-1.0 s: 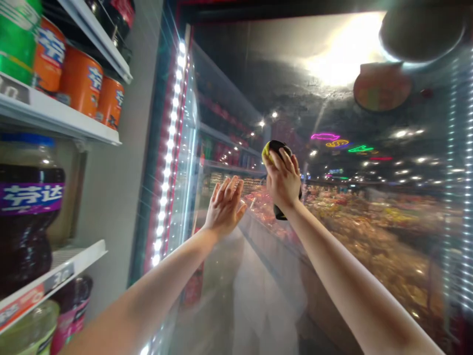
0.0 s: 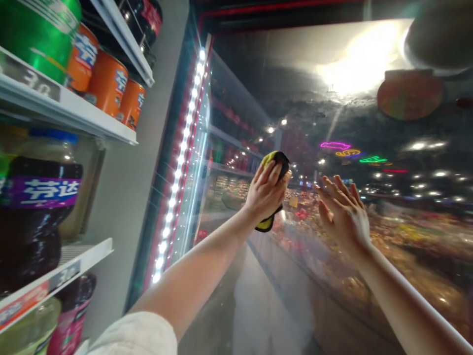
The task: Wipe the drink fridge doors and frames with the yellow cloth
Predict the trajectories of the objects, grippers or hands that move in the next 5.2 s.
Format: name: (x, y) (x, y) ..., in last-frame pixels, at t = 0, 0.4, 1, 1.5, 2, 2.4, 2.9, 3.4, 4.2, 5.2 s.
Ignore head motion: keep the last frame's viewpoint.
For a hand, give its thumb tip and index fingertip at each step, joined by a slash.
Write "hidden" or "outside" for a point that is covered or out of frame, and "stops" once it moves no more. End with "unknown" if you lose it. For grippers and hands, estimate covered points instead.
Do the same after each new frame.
yellow and black cloth: (272, 180) (261, 190) (233, 183) (220, 183) (212, 176) (203, 211) (188, 218) (219, 201) (213, 205) (261, 210)
left hand: (283, 189)/(290, 175) (272, 199)/(280, 184) (243, 189)/(247, 174) (229, 187)/(232, 173) (224, 176)/(223, 162) (212, 213)/(217, 199) (197, 222)/(200, 207) (228, 207)/(232, 191) (224, 208)/(227, 192) (263, 225)/(274, 214)
right hand: (322, 203)/(313, 188) (300, 204)/(290, 186) (280, 198)/(277, 179) (283, 203)/(273, 187) (282, 203)/(273, 187) (282, 202)/(274, 187) (281, 202)/(276, 187) (281, 201)/(274, 185) (281, 200)/(272, 184) (289, 199)/(278, 184)

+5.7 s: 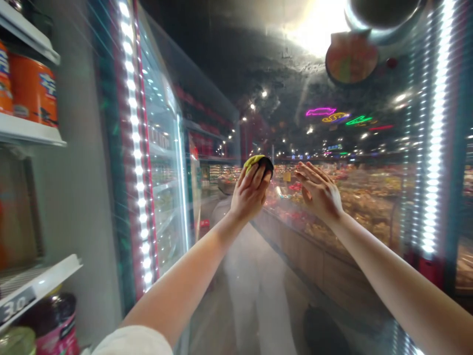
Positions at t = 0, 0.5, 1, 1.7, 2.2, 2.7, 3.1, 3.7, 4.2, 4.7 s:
yellow and black cloth: (257, 175) (261, 165) (245, 195) (298, 198) (313, 188) (311, 162) (316, 183) (336, 194) (364, 187) (380, 164)
left hand: (263, 190)/(273, 174) (271, 175)/(276, 153) (254, 202)/(259, 186) (301, 212)/(314, 199) (320, 202)/(328, 186) (319, 172)/(326, 151) (323, 191)/(328, 171) (340, 204)/(354, 189) (365, 202)/(385, 189) (388, 179)/(403, 162)
right hand: (305, 185)/(292, 174) (307, 188)/(291, 172) (306, 185)/(290, 171) (344, 197)/(331, 186) (347, 197)/(331, 186) (368, 192)/(357, 174) (372, 192)/(357, 179) (393, 201)/(375, 193) (404, 205)/(386, 198) (415, 201)/(398, 199)

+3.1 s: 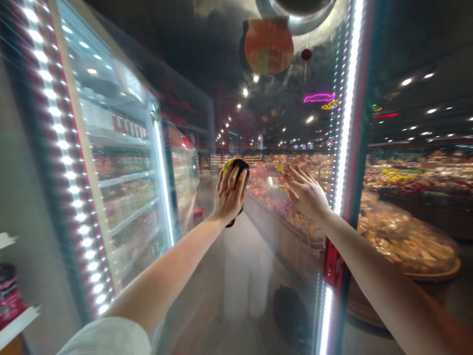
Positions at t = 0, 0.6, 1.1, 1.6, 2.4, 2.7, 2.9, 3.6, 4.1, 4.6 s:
yellow and black cloth: (235, 179) (256, 190) (284, 184) (300, 162) (318, 191) (323, 164) (321, 195) (316, 209) (344, 171) (355, 116)
left hand: (244, 188)/(247, 169) (261, 200)/(272, 186) (285, 198)/(300, 187) (307, 177)/(318, 161) (321, 203)/(337, 193) (331, 178)/(341, 162) (325, 214)/(339, 202) (317, 223)/(333, 215) (346, 182)/(366, 176) (366, 129)/(378, 112)
right hand: (292, 189)/(280, 176) (311, 198)/(295, 189) (319, 202)/(304, 195) (329, 198)/(319, 196) (351, 209)/(338, 202) (356, 208)/(340, 200) (358, 213)/(341, 204) (357, 212)/(340, 204) (364, 212)/(347, 198) (365, 205)/(346, 193)

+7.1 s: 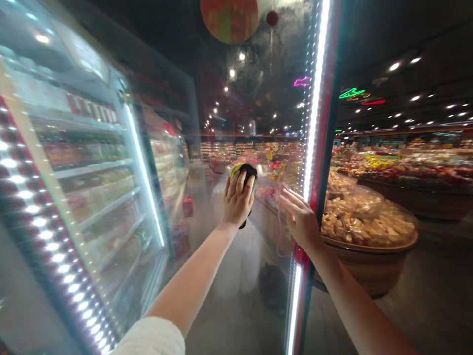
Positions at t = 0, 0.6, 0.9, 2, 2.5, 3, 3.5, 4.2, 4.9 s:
yellow and black cloth: (242, 183) (215, 197) (209, 191) (173, 197) (166, 231) (134, 232) (105, 219) (80, 235) (61, 229)
left hand: (251, 194)/(255, 177) (226, 205)/(228, 189) (220, 198)/(221, 183) (176, 207)/(178, 190) (177, 240)/(176, 226) (145, 240)/(138, 223) (122, 225)/(111, 209) (100, 238)/(86, 223) (81, 230)/(73, 217)
right hand: (289, 208)/(275, 196) (272, 211)/(259, 195) (256, 213)/(244, 196) (212, 225)/(203, 210) (203, 229)/(200, 212) (177, 234)/(170, 218) (155, 232)/(148, 216) (144, 237)/(138, 218) (147, 235)/(143, 220)

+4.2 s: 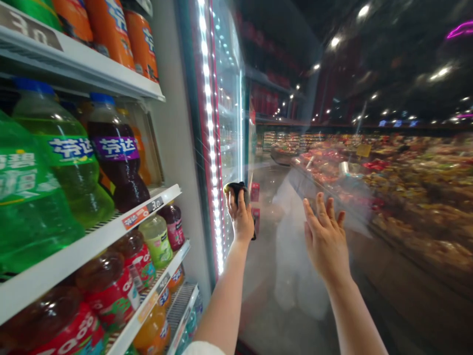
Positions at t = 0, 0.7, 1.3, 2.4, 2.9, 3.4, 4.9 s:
yellow and black cloth: (237, 199) (227, 191) (240, 204) (270, 206) (274, 222) (310, 246) (383, 241)
left hand: (248, 206)/(243, 190) (237, 195)/(233, 182) (248, 215)/(247, 200) (280, 215)/(279, 198) (289, 231)/(281, 214) (316, 260)/(323, 245) (398, 261)/(414, 239)
right hand: (307, 223)/(303, 201) (310, 222)/(304, 203) (311, 222)/(304, 203) (339, 245)/(323, 234) (390, 270)/(368, 247) (437, 296)/(408, 266) outside

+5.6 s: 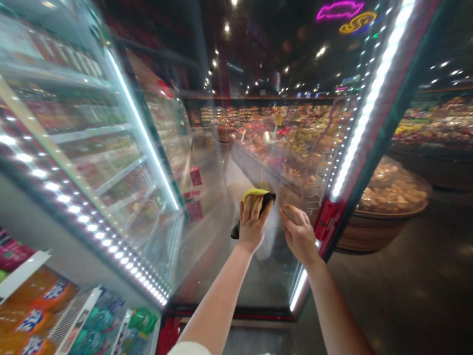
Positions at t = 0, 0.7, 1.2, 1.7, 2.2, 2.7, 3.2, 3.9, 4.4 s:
yellow and black cloth: (255, 204) (273, 221) (285, 220) (291, 231) (275, 231) (250, 230) (228, 231) (194, 223) (164, 223)
left hand: (258, 217)/(270, 203) (278, 229)/(293, 223) (292, 229)/(306, 222) (297, 239)/(312, 235) (278, 237)/(294, 235) (251, 240)/(264, 231) (230, 242)/(238, 229) (196, 236)/(202, 222) (171, 235)/(171, 219)
right hand: (288, 222)/(276, 211) (310, 227)/(296, 216) (327, 234)/(314, 222) (330, 240)/(323, 222) (313, 245)/(301, 228) (291, 244)/(277, 227) (271, 243)/(255, 227) (230, 240)/(211, 227) (205, 244)/(186, 232)

